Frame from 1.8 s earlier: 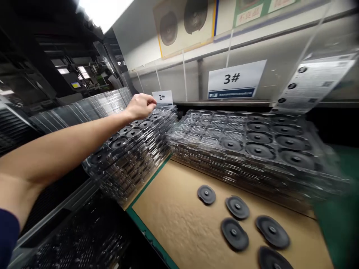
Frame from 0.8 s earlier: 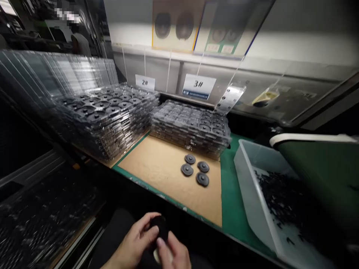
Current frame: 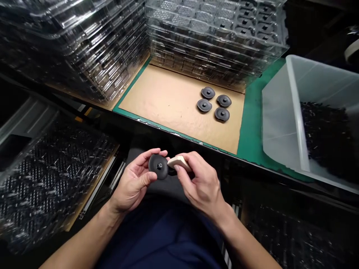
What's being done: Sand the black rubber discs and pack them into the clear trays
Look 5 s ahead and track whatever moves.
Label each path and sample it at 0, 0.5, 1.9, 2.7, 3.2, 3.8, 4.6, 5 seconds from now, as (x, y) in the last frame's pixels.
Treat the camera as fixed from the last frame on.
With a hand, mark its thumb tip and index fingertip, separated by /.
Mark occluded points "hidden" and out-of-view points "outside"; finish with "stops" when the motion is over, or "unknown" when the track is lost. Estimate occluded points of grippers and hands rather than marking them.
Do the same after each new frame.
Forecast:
black rubber disc: (158, 166) (159, 164) (160, 168) (162, 171) (165, 166) (163, 166) (163, 176) (165, 160)
cream sanding block: (178, 162) (176, 173) (176, 169) (178, 169) (179, 162) (175, 170) (170, 167) (171, 169)
left hand: (160, 171)/(160, 150) (162, 169)/(159, 147) (155, 157)/(162, 151) (157, 155)/(168, 155) (161, 157)/(168, 151) (160, 156)/(167, 153) (162, 161)/(171, 166) (164, 167)/(162, 150)
right hand: (178, 168)/(172, 168) (177, 170)/(174, 175) (176, 171)/(174, 174) (178, 171)/(174, 174) (177, 166)/(172, 164) (174, 168)/(170, 170) (175, 169)/(167, 166) (171, 163)/(170, 170)

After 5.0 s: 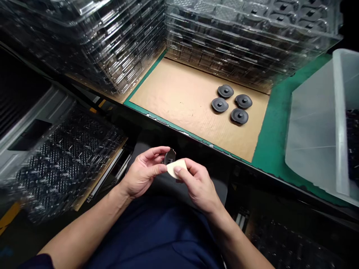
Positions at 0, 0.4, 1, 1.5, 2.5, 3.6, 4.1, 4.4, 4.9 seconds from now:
black rubber disc: (170, 158) (167, 162) (169, 171) (168, 162) (180, 165) (215, 1) outside outside hidden
cream sanding block: (176, 168) (180, 160) (176, 167) (183, 161) (186, 183) hidden hidden hidden hidden
left hand: (169, 165)/(168, 147) (162, 159)/(167, 147) (166, 163)/(172, 157) (166, 168)/(166, 146) (183, 162)/(185, 150) outside unknown
right hand: (177, 162)/(174, 169) (180, 162)/(177, 163) (179, 171)/(173, 169) (181, 163)/(179, 167) (187, 168)/(188, 182) unknown

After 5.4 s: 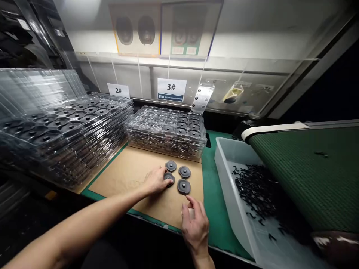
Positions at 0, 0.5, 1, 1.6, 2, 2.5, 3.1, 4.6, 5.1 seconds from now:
black rubber disc: (169, 179) (149, 241) outside outside outside outside outside (112, 256) outside
left hand: (172, 181)/(168, 174) (145, 248)/(151, 222) outside/(115, 246) outside/(110, 248) (99, 266)/(116, 254) (99, 260)/(114, 249) (104, 266)/(120, 257) (103, 255)/(113, 235) (108, 261)/(122, 257)
right hand: (185, 204)/(187, 197) (151, 247)/(146, 257) (133, 268)/(134, 261) outside outside outside outside outside outside

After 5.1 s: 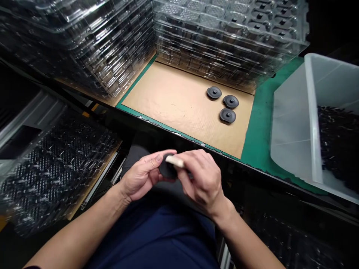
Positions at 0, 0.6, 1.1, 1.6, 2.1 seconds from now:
black rubber disc: (168, 167) (165, 182) (164, 153) (163, 170) (165, 173)
cream sanding block: (174, 161) (168, 175) (173, 161) (170, 161) (169, 169)
left hand: (165, 155)/(174, 155) (166, 161)/(172, 178) (166, 165)/(161, 141) (156, 162)/(166, 155) (161, 161)/(170, 158)
right hand: (179, 166)/(173, 162) (176, 175)/(163, 172) (172, 161)/(170, 163) (172, 163)/(169, 162) (176, 170)/(169, 166)

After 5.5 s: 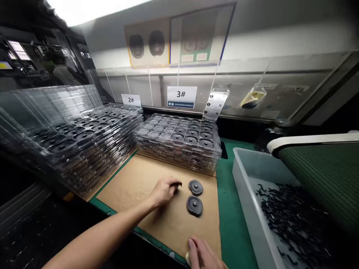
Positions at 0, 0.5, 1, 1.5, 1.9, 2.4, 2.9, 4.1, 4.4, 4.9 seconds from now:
black rubber disc: (176, 185) outside outside outside outside outside outside outside outside outside
left hand: (174, 190)/(184, 187) outside outside outside outside outside outside outside outside/(109, 265) outside

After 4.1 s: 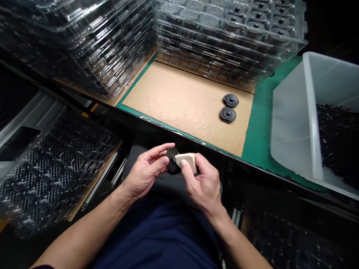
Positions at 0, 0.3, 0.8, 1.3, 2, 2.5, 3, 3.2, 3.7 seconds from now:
black rubber disc: (173, 161) (169, 159) (165, 181) (167, 158) (169, 157) (164, 173) (166, 162) (168, 157) (167, 171)
cream sanding block: (186, 161) (182, 161) (170, 173) (179, 161) (176, 166) (172, 165) (181, 166) (175, 163) (175, 161)
left hand: (170, 158)/(173, 148) (166, 158)/(165, 142) (166, 160)/(173, 175) (164, 157)/(165, 144) (169, 169)/(166, 145) (161, 160)/(169, 161) (162, 159)/(166, 151) (169, 168)/(166, 147) (162, 168)/(167, 153)
right hand: (183, 162)/(179, 164) (178, 163)/(177, 171) (176, 173)/(167, 168) (176, 161)/(177, 169) (173, 163)/(175, 173) (175, 166)/(170, 165) (176, 166)/(176, 169) (172, 164)/(171, 170) (178, 162)/(174, 162)

